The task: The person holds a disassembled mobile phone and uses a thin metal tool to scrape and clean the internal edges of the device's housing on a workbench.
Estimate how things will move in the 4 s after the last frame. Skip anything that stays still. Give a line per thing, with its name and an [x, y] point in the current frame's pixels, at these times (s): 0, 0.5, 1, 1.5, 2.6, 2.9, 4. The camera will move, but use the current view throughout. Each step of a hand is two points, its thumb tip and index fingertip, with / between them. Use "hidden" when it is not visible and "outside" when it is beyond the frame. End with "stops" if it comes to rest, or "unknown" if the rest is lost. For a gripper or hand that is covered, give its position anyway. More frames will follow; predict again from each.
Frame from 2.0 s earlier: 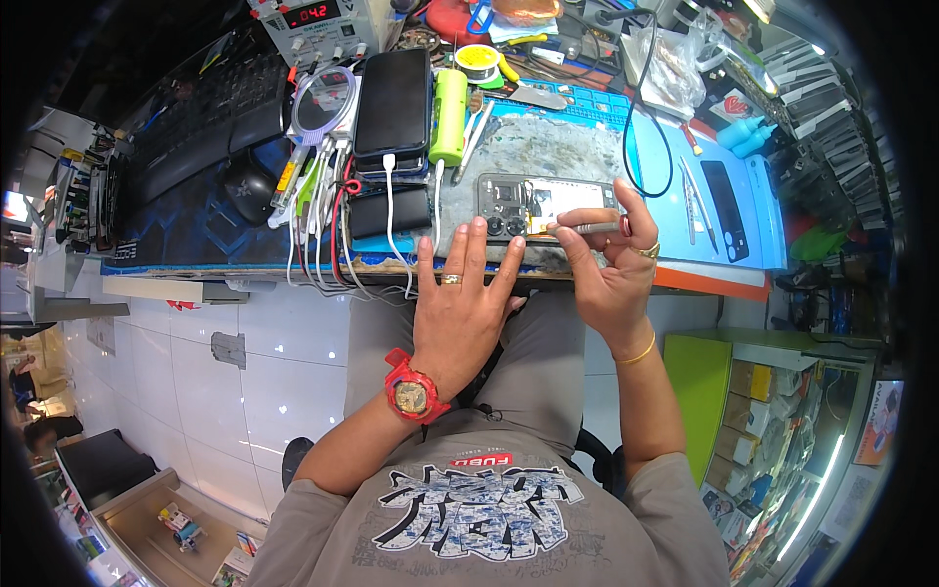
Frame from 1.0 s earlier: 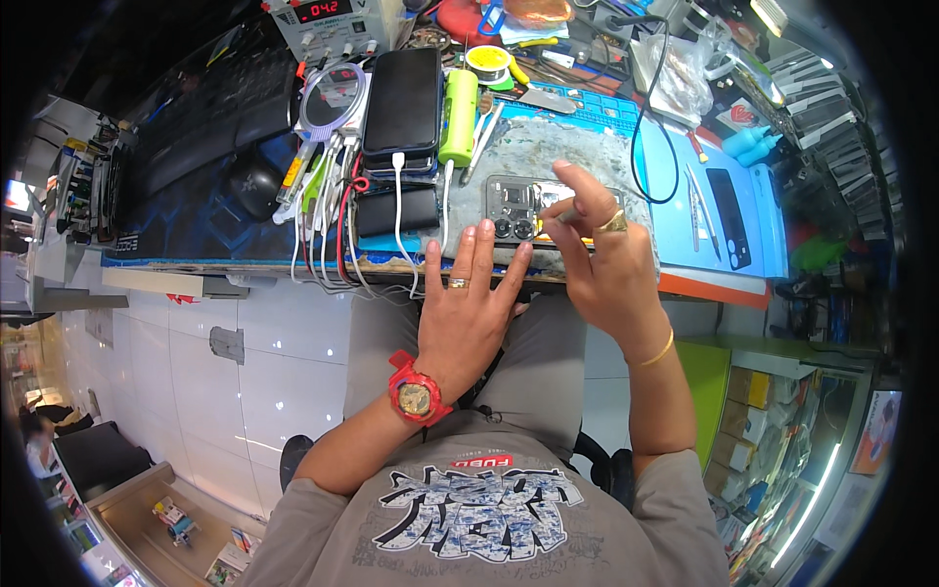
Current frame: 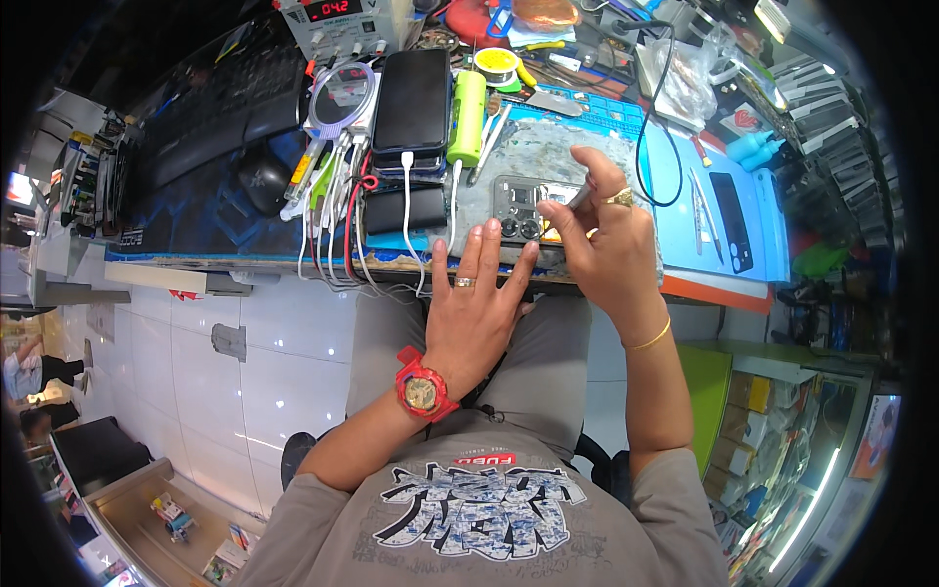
thin metal screwdriver: [574, 203] [573, 204] [570, 205] [540, 122] [558, 155] [559, 154] [523, 146]
right hand: [558, 212]/[567, 150] [550, 219]/[570, 152] [549, 223]/[564, 153] [520, 132]/[554, 78] [536, 163]/[576, 105] [537, 164]/[575, 106] [502, 149]/[520, 90]

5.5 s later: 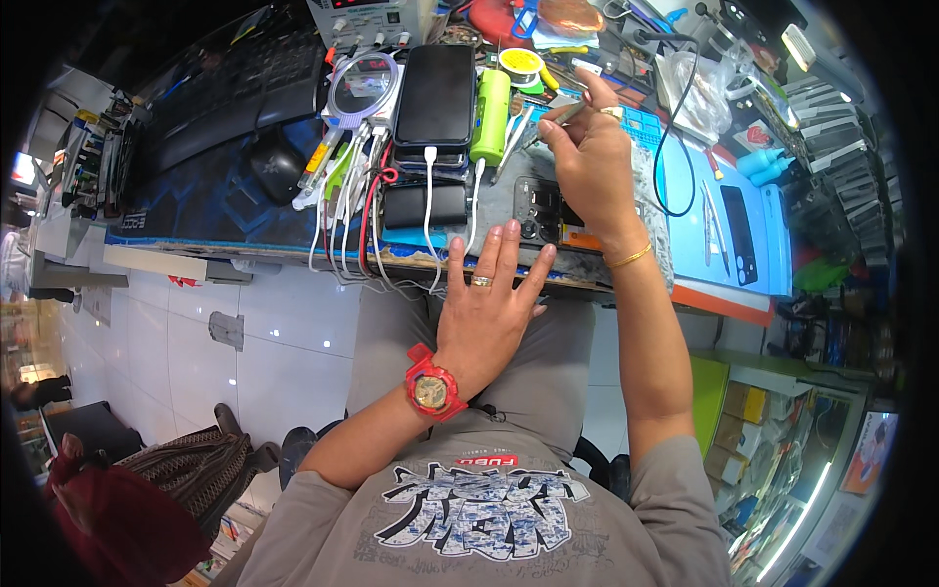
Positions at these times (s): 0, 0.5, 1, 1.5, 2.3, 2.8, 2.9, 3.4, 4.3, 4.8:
thin metal screwdriver: [562, 120] [586, 153] [580, 186] [580, 187] [578, 185] [584, 183] [595, 183] [583, 189] [559, 170] [564, 174]
right hand: [547, 124]/[573, 75] [564, 161]/[598, 102] [556, 197]/[594, 132] [558, 197]/[597, 131] [555, 194]/[594, 131] [562, 190]/[606, 133] [567, 188]/[615, 133] [559, 197]/[607, 137] [540, 182]/[554, 119] [540, 191]/[563, 123]

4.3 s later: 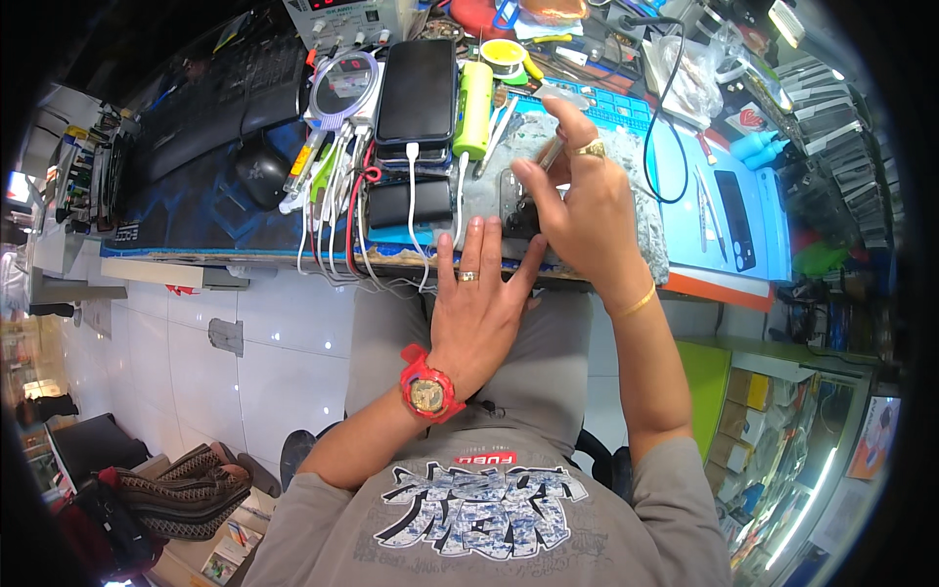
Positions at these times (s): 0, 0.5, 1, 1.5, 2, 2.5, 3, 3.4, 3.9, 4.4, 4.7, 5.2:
thin metal screwdriver: [546, 160] [551, 164] [595, 131] [577, 109] [589, 149] [580, 173] [577, 176] [573, 183] [580, 197] [563, 197] [566, 190] [559, 200]
left hand: [525, 301]/[538, 245] [526, 299]/[543, 239] [528, 298]/[545, 234] [529, 300]/[546, 234] [531, 298]/[546, 234] [516, 220]/[504, 203] [515, 215]/[501, 213] [514, 216]/[503, 215] [517, 268]/[517, 258] stops
right hand: [527, 174]/[539, 108] [527, 183]/[548, 112] [566, 140]/[589, 84] [561, 112]/[588, 67] [569, 151]/[604, 99] [558, 178]/[598, 119] [554, 184]/[596, 121] [547, 196]/[587, 125] [555, 211]/[587, 141] [543, 206]/[563, 137] [544, 200]/[560, 137] [533, 204]/[556, 140]

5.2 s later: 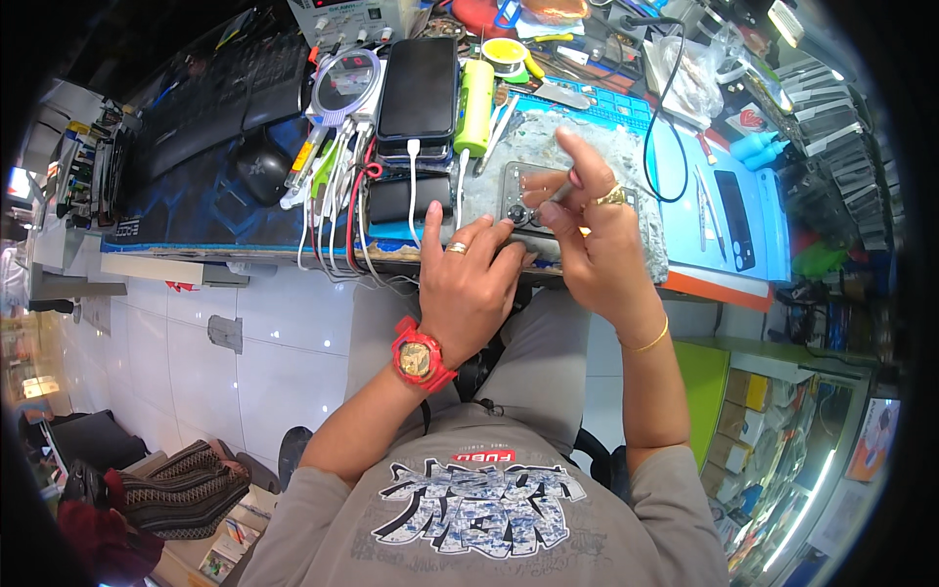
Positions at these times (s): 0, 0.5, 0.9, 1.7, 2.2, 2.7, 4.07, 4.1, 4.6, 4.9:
thin metal screwdriver: [558, 197] [604, 207] [599, 213] [570, 199] [564, 196] [564, 197] [535, 190] [534, 192] [531, 186] [617, 147]
left hand: [518, 260]/[517, 249] [525, 248]/[517, 243] [527, 246]/[520, 244] [517, 242]/[504, 207] [514, 242]/[503, 212] [514, 241]/[505, 213] [520, 234]/[510, 207] [521, 234]/[510, 208] [510, 233]/[507, 212] [526, 234]/[510, 210]
right hand: [531, 201]/[555, 137] [563, 216]/[624, 142] [563, 223]/[622, 148] [540, 213]/[586, 141] [534, 211]/[580, 137] [535, 211]/[576, 137] [510, 198]/[526, 125] [511, 198]/[526, 124] [517, 207]/[522, 131] [583, 149]/[618, 101]

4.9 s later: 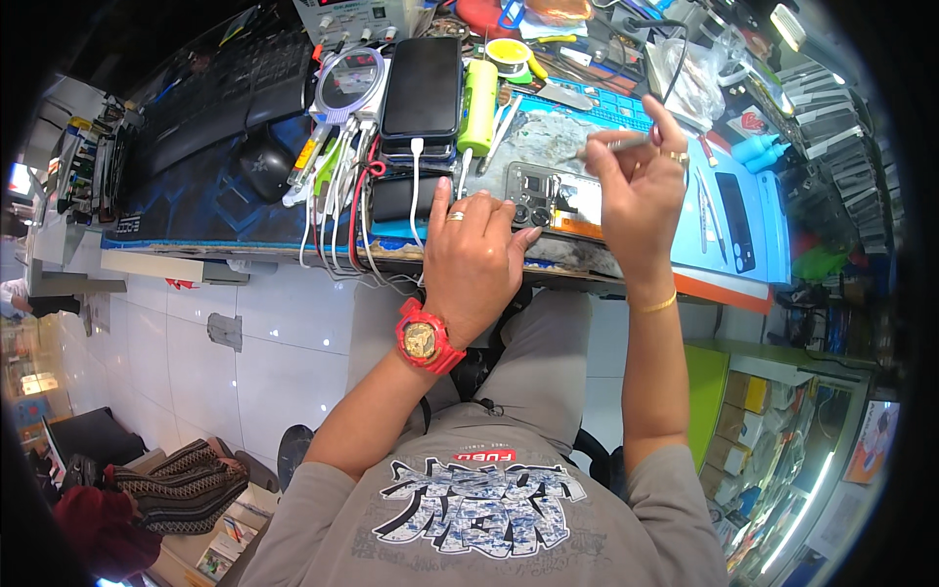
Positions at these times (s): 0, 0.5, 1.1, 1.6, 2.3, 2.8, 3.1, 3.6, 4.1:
thin metal screwdriver: [616, 147] [599, 124] [597, 130] [572, 151] [569, 151] [570, 153] [570, 153] [571, 154] [541, 150]
right hand: [583, 149]/[617, 102] [580, 123]/[611, 82] [578, 131]/[614, 86] [550, 155]/[588, 103] [548, 159]/[587, 102] [551, 163]/[588, 104] [551, 164]/[587, 107] [551, 164]/[588, 106] [525, 154]/[539, 95]

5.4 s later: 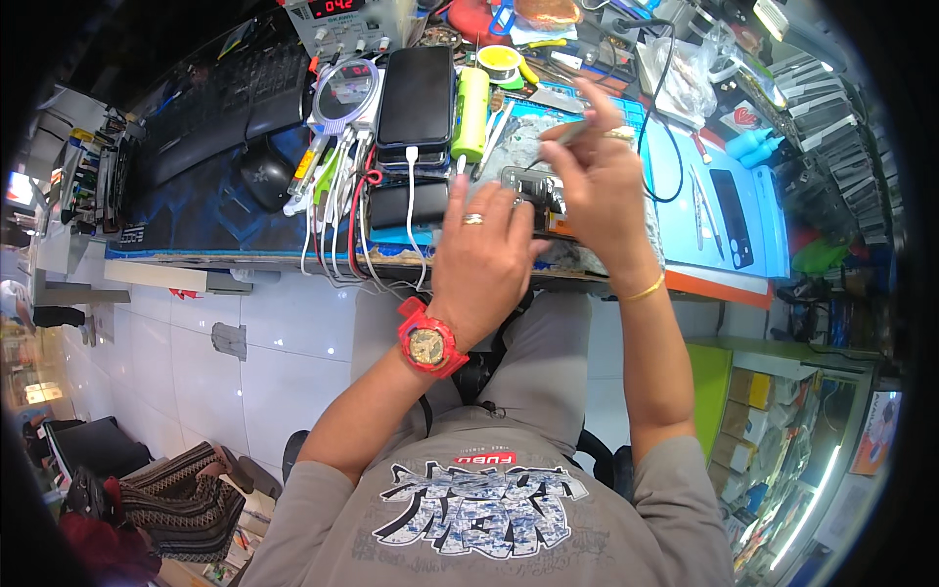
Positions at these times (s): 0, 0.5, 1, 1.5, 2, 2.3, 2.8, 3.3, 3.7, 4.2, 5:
thin metal screwdriver: [568, 138] [598, 114] [625, 131] [665, 207] [659, 207] [658, 209] [659, 221] [647, 212] [641, 211] stops
disassembled phone: [549, 201] [560, 206] [561, 205] [569, 208] [571, 207] [570, 207] [566, 206] [562, 207] stops
left hand: [539, 239]/[528, 212] [537, 242]/[523, 225] [557, 262]/[550, 221] [598, 228]/[588, 204] [595, 219]/[580, 220] [595, 223]/[582, 221] [595, 264]/[590, 226] [592, 262]/[588, 226] [594, 262]/[591, 229] [585, 260]/[590, 215] [582, 266]/[566, 211]
right hand: [549, 147]/[567, 96] [582, 114]/[611, 74] [608, 132]/[642, 94] [655, 204]/[697, 167] [644, 209]/[689, 166] [638, 210]/[683, 167] [638, 223]/[680, 176] [633, 215]/[659, 160] [630, 207]/[653, 157] [629, 209]/[654, 158] [623, 213]/[651, 159]

